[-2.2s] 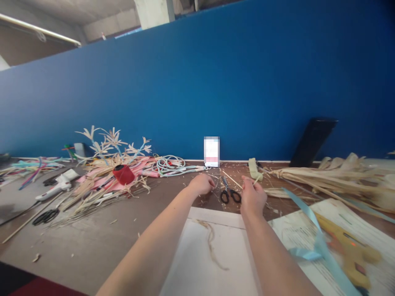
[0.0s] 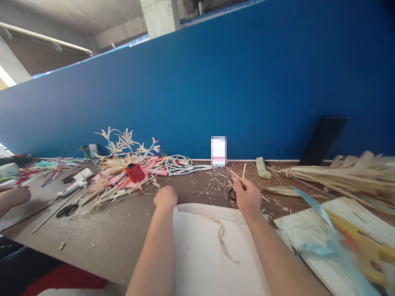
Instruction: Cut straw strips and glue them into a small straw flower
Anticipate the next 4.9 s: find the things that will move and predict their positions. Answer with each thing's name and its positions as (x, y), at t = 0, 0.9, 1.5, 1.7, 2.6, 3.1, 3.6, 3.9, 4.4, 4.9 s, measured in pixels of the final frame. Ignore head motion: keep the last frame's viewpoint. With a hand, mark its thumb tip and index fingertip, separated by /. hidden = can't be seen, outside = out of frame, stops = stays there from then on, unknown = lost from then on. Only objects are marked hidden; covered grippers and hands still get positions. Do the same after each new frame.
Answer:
pale straw strip: (244, 173) (239, 174) (238, 173) (239, 173) (238, 174) (238, 174) (239, 172) (232, 171) (229, 176) (238, 173)
thin straw stem: hidden (218, 174) (222, 183) stops
left hand: (171, 195)/(171, 194) (212, 175)/(213, 174) (225, 186)/(224, 181) (226, 186)/(225, 182) (228, 186)/(227, 188) stops
right hand: (235, 178)/(233, 180) (231, 179)/(229, 182) (232, 179)/(227, 181) (231, 181)/(228, 183) (229, 181)/(227, 185) (227, 182)/(226, 184) (226, 181)/(226, 184) (226, 181)/(227, 186) (229, 179)/(225, 182) (226, 182)/(226, 184)

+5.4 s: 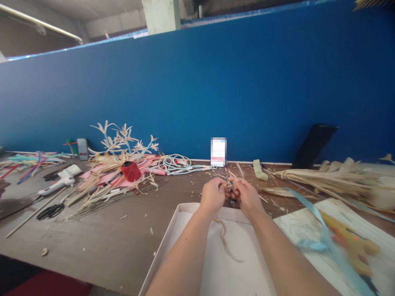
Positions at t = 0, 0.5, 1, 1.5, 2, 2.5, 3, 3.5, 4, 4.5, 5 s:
pale straw strip: (241, 173) (232, 176) (230, 176) (238, 184) (247, 189) (251, 192) (251, 191) (245, 188) (243, 190) (249, 189) (250, 189)
thin straw stem: (227, 183) (227, 183) (227, 184) (227, 185) (228, 186) (229, 186) (228, 185) (228, 186) (228, 187) (226, 183) (218, 183)
left hand: (226, 184)/(228, 188) (226, 185)/(227, 190) (225, 187)/(227, 191) (227, 186)/(229, 189) (228, 188)/(231, 191) (230, 189)/(233, 196) (229, 188)/(229, 195) (225, 193)/(228, 198) (225, 195)/(229, 199) (227, 184)/(227, 183) (216, 185)/(217, 182)
right hand: (234, 179)/(230, 180) (229, 182)/(228, 184) (229, 183)/(229, 185) (231, 181)/(231, 184) (232, 181)/(232, 184) (234, 180)/(233, 183) (232, 181)/(232, 184) (230, 182)/(233, 187) (229, 183)/(231, 189) (231, 181)/(232, 186) (234, 179)/(231, 177)

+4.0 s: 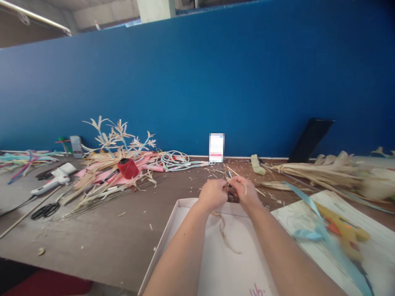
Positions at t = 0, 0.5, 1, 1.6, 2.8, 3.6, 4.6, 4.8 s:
pale straw strip: (242, 184) (247, 183) (249, 183) (246, 165) (241, 171) (237, 176) (232, 177) (230, 176)
thin straw stem: (226, 182) (225, 178) (217, 178) (212, 181) (222, 174) (227, 181) stops
left hand: (224, 190)/(227, 194) (226, 179)/(225, 178) (215, 180)/(216, 177) (208, 184)/(211, 185) (218, 176)/(220, 177) (223, 183)/(227, 182) (229, 182)/(231, 180) (227, 183)/(228, 183)
right hand: (227, 178)/(230, 184) (230, 176)/(231, 181) (233, 174)/(229, 172) (233, 175)/(232, 171) (243, 169)/(242, 171) (244, 169)/(243, 168) (238, 172)/(240, 168) (235, 174)/(235, 168)

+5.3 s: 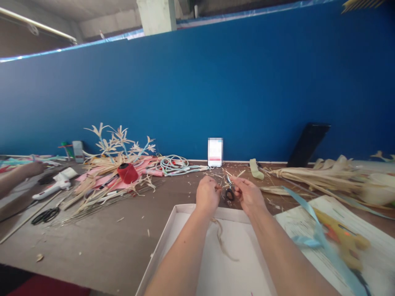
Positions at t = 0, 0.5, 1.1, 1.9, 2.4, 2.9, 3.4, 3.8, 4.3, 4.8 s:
left hand: (220, 189)/(221, 189) (227, 188)/(230, 190) (222, 191)/(226, 191) (217, 189)/(221, 190) (217, 189)/(217, 190) (219, 187)/(222, 188) (217, 189)/(220, 189) (220, 189)/(222, 191) stops

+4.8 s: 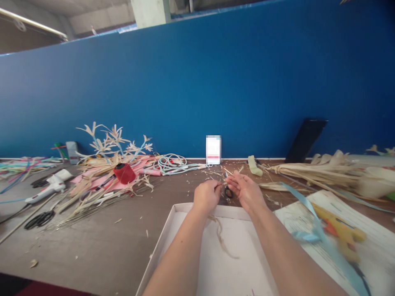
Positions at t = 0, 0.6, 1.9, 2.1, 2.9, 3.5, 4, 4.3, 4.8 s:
pale straw strip: (238, 173) (238, 170) (220, 180) (219, 180) (223, 178) stops
thin straw stem: (223, 183) (223, 182) (212, 178) (211, 179) (219, 179) (213, 175) stops
left hand: (221, 186)/(223, 188) (220, 184)/(221, 184) (218, 178)/(216, 182) (217, 179)/(215, 185) (221, 181)/(224, 178) (217, 182)/(220, 183) stops
right hand: (234, 172)/(233, 175) (231, 175)/(231, 175) (223, 183)/(217, 179) (222, 184)/(215, 181) (227, 181)/(224, 178) (223, 181)/(222, 175) (228, 179)/(226, 177) (223, 182)/(222, 179) (224, 183)/(223, 171)

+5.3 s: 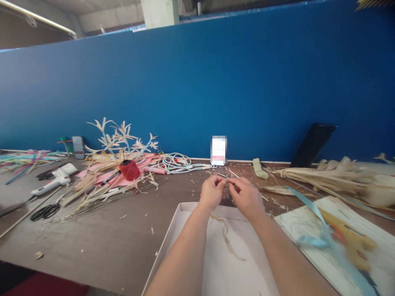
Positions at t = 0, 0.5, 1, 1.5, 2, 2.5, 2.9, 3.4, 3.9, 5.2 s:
pale straw strip: (227, 179) (226, 182) (226, 183) (226, 181) (231, 181) (234, 183) (236, 182) (237, 182) (237, 174) (233, 179)
thin straw stem: (220, 176) (220, 176) (221, 176) (221, 179) (225, 179) (227, 181) (227, 181) (227, 183) (225, 179) (225, 180)
right hand: (231, 184)/(227, 180) (228, 185)/(225, 185) (227, 184)/(226, 183) (232, 183)/(226, 183) (235, 176)/(233, 179) (243, 174)/(241, 177) (244, 174)/(244, 179) (244, 175)/(243, 178) (232, 178)/(229, 181) (238, 175)/(231, 177)

